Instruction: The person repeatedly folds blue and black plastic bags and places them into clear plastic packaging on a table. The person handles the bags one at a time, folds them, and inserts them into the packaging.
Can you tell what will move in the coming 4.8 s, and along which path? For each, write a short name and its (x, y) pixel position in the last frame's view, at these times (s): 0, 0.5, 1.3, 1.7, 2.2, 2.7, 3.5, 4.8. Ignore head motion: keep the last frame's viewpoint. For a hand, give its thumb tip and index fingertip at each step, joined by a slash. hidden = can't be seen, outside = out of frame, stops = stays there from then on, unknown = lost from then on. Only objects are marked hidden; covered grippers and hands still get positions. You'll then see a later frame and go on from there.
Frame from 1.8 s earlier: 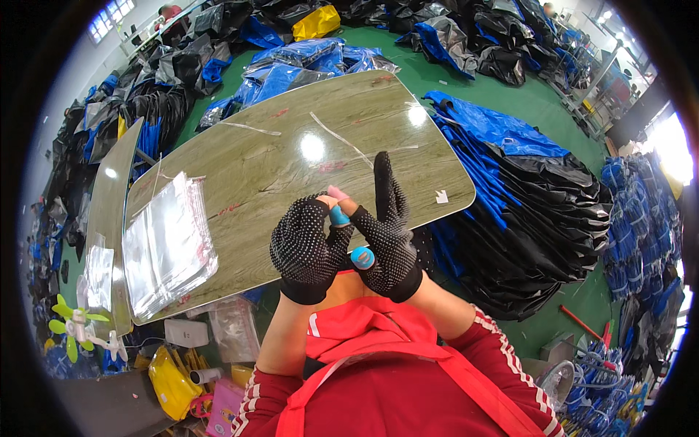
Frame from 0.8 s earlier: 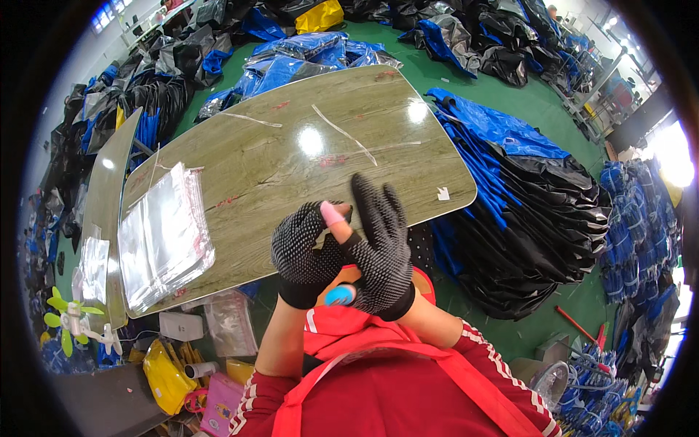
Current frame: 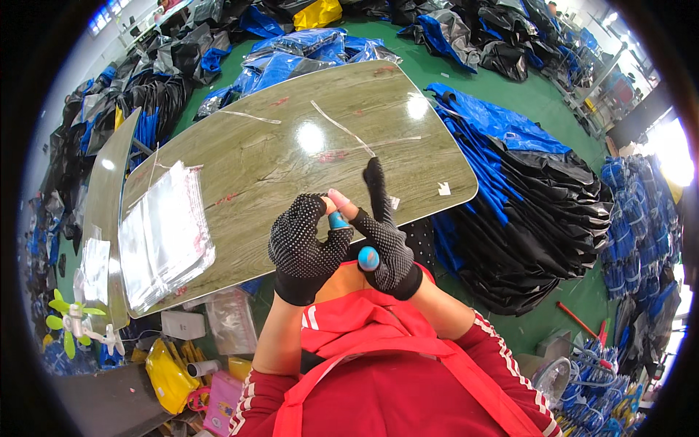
blue and black plastic bag: (533, 151) (533, 151) (533, 151) (533, 151) (532, 146) (508, 143) (422, 199) (307, 188)
left hand: (338, 219)/(331, 208) (331, 213)/(331, 197) (356, 232)/(362, 230) (354, 229)/(361, 203) (302, 240)/(306, 261) (321, 188)/(344, 195) (302, 152)/(298, 158) (182, 230)/(178, 242)
right hand: (343, 260)/(336, 186) (357, 244)/(345, 185) (361, 230)/(346, 206) (347, 243)/(334, 228) (498, 158)/(504, 147) (553, 237)/(552, 226) (511, 200)/(530, 191) (382, 136)/(430, 123)

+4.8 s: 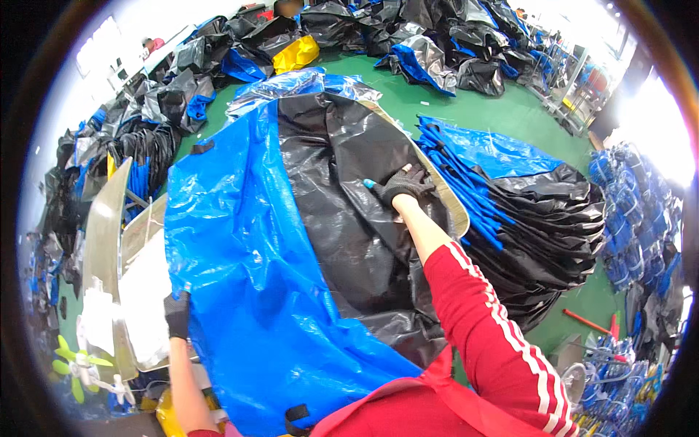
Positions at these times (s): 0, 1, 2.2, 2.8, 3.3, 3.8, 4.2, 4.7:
blue and black plastic bag: (300, 246) (280, 255) (307, 248) (305, 242) (315, 264) (308, 268) (299, 268) (267, 231)
left hand: (183, 287)/(180, 299) (278, 247)/(271, 220) (414, 261)/(403, 222) (435, 224)/(424, 197) (411, 286)/(423, 258) (419, 285)/(424, 261) (194, 349)/(187, 343) (178, 302)/(156, 290)
right hand: (369, 182)/(415, 161) (419, 187)/(430, 187) (468, 214)/(475, 190) (413, 198)/(432, 172) (430, 269)/(444, 274) (398, 239)/(393, 204) (419, 219)/(426, 187) (413, 219)/(420, 201)

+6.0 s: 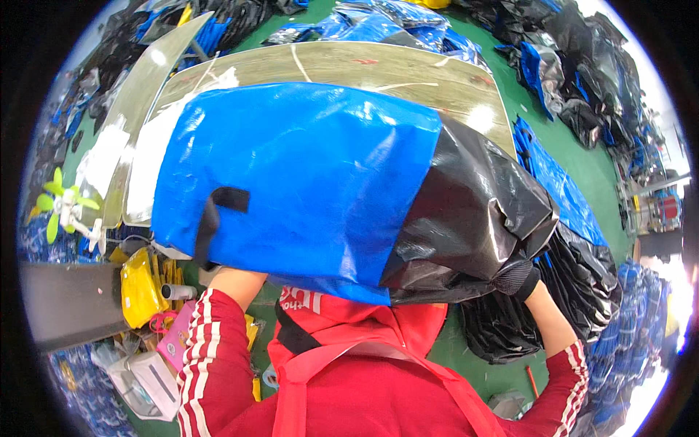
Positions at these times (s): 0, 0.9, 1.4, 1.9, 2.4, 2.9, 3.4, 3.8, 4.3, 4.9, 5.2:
blue and black plastic bag: (366, 197) (380, 204) (398, 198) (420, 200) (435, 213) (413, 214) (369, 208) (360, 205) (410, 221) (409, 207) (398, 213)
left hand: (330, 206)/(329, 179) (239, 130)/(238, 96) (385, 201)/(400, 167) (461, 213)/(481, 184) (494, 210)/(512, 183) (496, 244)/(515, 211) (194, 219)/(185, 208) (191, 252)/(194, 249) (438, 256)/(473, 235) (421, 232)/(437, 212) (259, 205)/(258, 179)
right hand: (464, 245)/(467, 219) (479, 261)/(475, 238) (468, 222)/(489, 190) (533, 215)/(541, 203) (531, 215)/(520, 219) (532, 236)/(560, 219) (467, 202)/(492, 181) (350, 291)/(347, 262) (387, 316)/(385, 293) (461, 195)/(469, 191) (466, 195)/(471, 191)

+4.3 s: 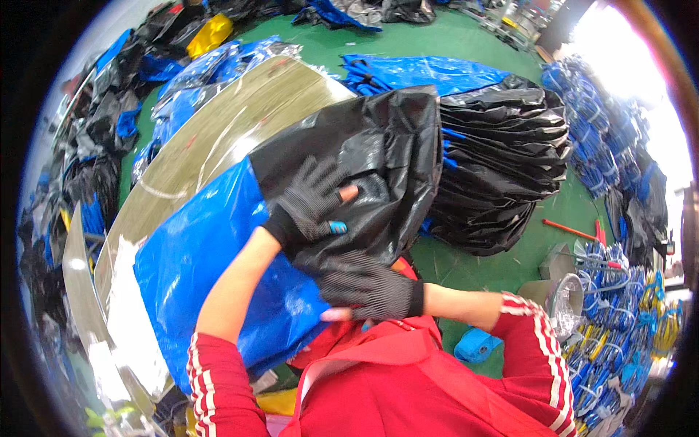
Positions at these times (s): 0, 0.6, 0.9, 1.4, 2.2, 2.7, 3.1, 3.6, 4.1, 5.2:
blue and black plastic bag: (295, 229) (297, 215) (295, 226) (271, 233) (285, 228) (295, 222) (243, 237) (251, 260) (259, 260) (295, 220)
left hand: (343, 230)/(353, 188) (321, 224)/(320, 197) (206, 312)/(192, 295) (162, 346)/(166, 344) (286, 226)/(258, 195) (362, 203)/(323, 159) (300, 215)/(319, 187) (267, 247)/(251, 217) (184, 321)/(166, 319) (322, 173)/(301, 151)
right hand: (352, 309)/(330, 295) (328, 166)/(335, 155) (337, 160)/(342, 151) (331, 151)/(344, 141) (306, 206)/(296, 178) (397, 136)/(407, 117) (312, 234)/(298, 184) (261, 255)/(251, 215) (228, 267)/(219, 237) (307, 293)/(295, 285)

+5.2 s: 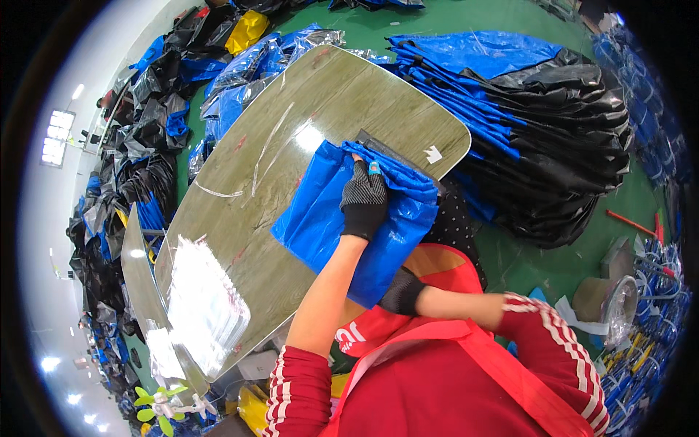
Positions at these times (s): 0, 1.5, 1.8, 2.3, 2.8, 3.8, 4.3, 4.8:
blue and black plastic bag: (355, 219) (355, 196) (361, 193) (380, 226) (332, 312) stops
clear plastic packaging bag: (205, 304) (188, 321) (210, 294) (240, 285) (231, 273) (250, 258) (242, 267) (246, 261)
clear plastic packaging bag: hidden hidden hidden (265, 252) (246, 245) (268, 229) stops
left hand: (380, 169)/(356, 147) (208, 281)/(205, 282) (266, 277)/(261, 273) (286, 265)/(282, 265) (288, 301)/(284, 301) (273, 310)/(266, 300) (271, 308)/(270, 296) (271, 310)/(271, 296)
right hand: (367, 290)/(356, 282) (401, 188)/(394, 176) (408, 184)/(401, 173) (408, 194)/(404, 179) (310, 221)/(322, 224) (365, 271)/(365, 260) (333, 245)/(341, 235) (344, 237)/(352, 230)

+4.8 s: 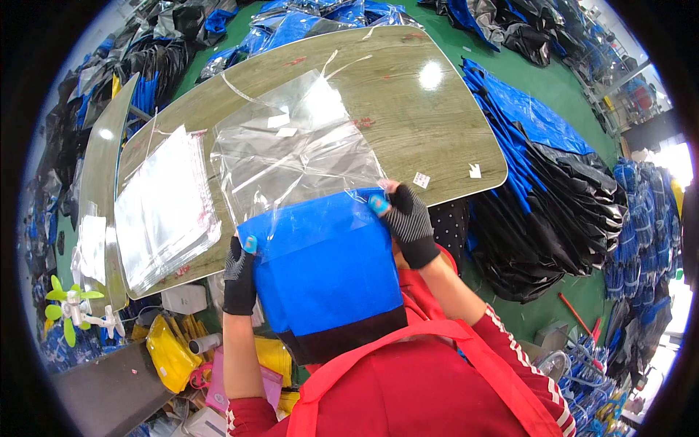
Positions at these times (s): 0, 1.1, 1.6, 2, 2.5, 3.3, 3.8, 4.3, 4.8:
blue and black plastic bag: (325, 273) (370, 266) (376, 272) (385, 265) (374, 268) (362, 275) (374, 273) (362, 270) (374, 266)
clear plastic packaging bag: (300, 164) (352, 212) (370, 232) (376, 206) (369, 210) (363, 223) (373, 235) (356, 245) (374, 256)
left hand: (254, 241)/(253, 225) (327, 303)/(318, 271) (340, 343)/(321, 295) (317, 291)/(314, 274) (294, 286)/(293, 265) (314, 293)/(310, 265) (303, 285)/(299, 281) (318, 306)/(316, 283) (345, 315)/(331, 288)
right hand: (376, 198)/(381, 196) (418, 293)/(418, 267) (415, 311)/(417, 267) (424, 278)/(426, 254) (415, 307)/(419, 273) (419, 278)/(409, 252) (419, 271)/(414, 255) (415, 278)/(403, 264) (413, 294)/(414, 265)

